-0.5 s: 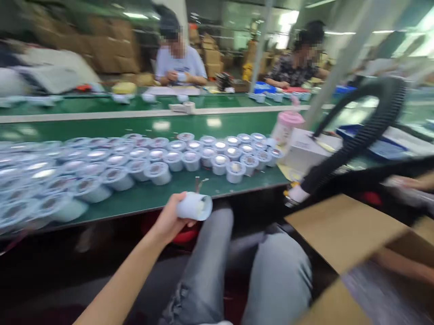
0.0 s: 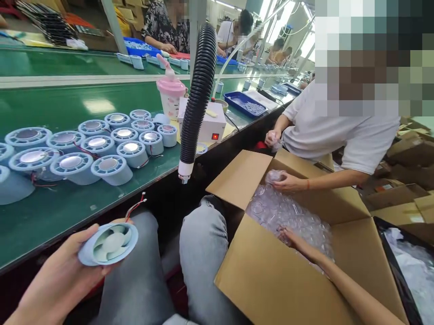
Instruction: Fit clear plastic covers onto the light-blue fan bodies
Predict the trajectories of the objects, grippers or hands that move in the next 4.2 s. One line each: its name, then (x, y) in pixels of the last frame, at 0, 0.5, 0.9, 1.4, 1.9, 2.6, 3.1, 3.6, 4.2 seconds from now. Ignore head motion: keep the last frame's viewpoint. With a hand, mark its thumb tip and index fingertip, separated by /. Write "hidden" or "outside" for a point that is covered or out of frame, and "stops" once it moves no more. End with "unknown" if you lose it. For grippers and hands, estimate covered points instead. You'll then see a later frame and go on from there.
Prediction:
light-blue fan body: (108, 245) (100, 295) outside outside (96, 312) outside outside outside outside
clear plastic cover: hidden hidden (151, 265) (134, 305) (111, 304) outside outside outside outside
left hand: (102, 227)/(118, 224) (137, 232)/(158, 253) (141, 280)/(155, 269) outside/(160, 259) outside/(147, 246) outside/(138, 267) outside/(136, 273) outside/(137, 281) outside/(141, 263)

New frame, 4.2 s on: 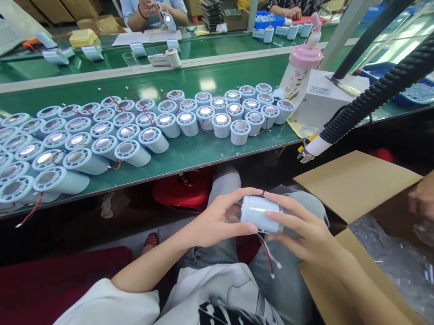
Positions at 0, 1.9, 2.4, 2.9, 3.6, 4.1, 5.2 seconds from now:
light-blue fan body: (260, 215) hidden (207, 70) stops
light-blue fan body: (153, 139) hidden (134, 141) (193, 182) (244, 208) (248, 209) (248, 212)
clear plastic cover: (264, 216) hidden (207, 72) stops
clear plastic cover: hidden hidden hidden hidden (260, 206) (259, 211) (252, 212)
right hand: (272, 233)/(267, 211) (373, 215)/(373, 218) unknown

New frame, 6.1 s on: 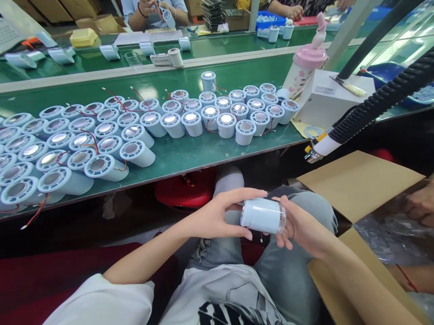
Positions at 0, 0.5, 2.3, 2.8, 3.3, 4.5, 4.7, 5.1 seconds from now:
light-blue fan body: (261, 216) (258, 210) (190, 58) (231, 78) stops
light-blue fan body: (193, 123) (193, 123) (193, 123) (189, 128) (221, 176) (264, 205) (265, 198) (264, 203)
clear plastic cover: (266, 217) (263, 211) (191, 63) (231, 80) stops
clear plastic cover: hidden hidden hidden hidden hidden (279, 207) (274, 200) (270, 203)
left hand: (252, 244)/(269, 195) (256, 234)/(262, 191) (213, 63)/(200, 64) (199, 131)/(191, 124) (222, 160)/(226, 168) (264, 227)/(275, 192) (266, 215)/(269, 184) (263, 227)/(270, 183)
right hand: (278, 195)/(269, 218) (285, 214)/(267, 198) unknown

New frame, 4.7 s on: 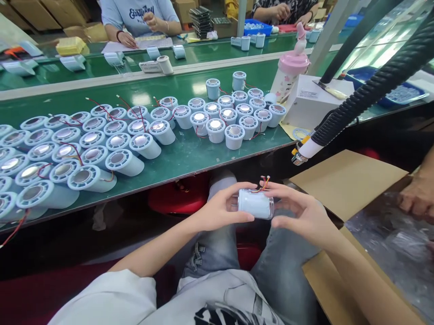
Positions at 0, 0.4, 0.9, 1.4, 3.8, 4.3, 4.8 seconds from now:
light-blue fan body: (254, 204) (252, 209) (253, 212) (254, 214) (187, 78) stops
light-blue fan body: hidden hidden hidden hidden hidden (167, 137) (205, 180)
clear plastic cover: (262, 206) (256, 209) (257, 211) (258, 215) (187, 81) stops
left hand: (255, 222)/(258, 189) (252, 234)/(259, 188) (251, 238)/(261, 192) (251, 237)/(262, 194) (201, 69)/(194, 69) (190, 128)/(180, 130) (203, 165)/(209, 171)
right hand: (269, 214)/(266, 203) (266, 225)/(263, 203) (268, 218)/(264, 200) (269, 202)/(265, 204) unknown

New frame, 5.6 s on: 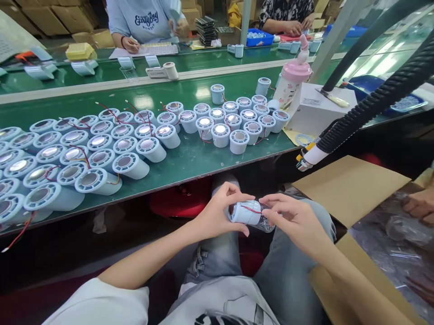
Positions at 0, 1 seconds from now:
light-blue fan body: (246, 212) (254, 218)
right hand: (264, 211)/(269, 228) (270, 231)/(265, 205)

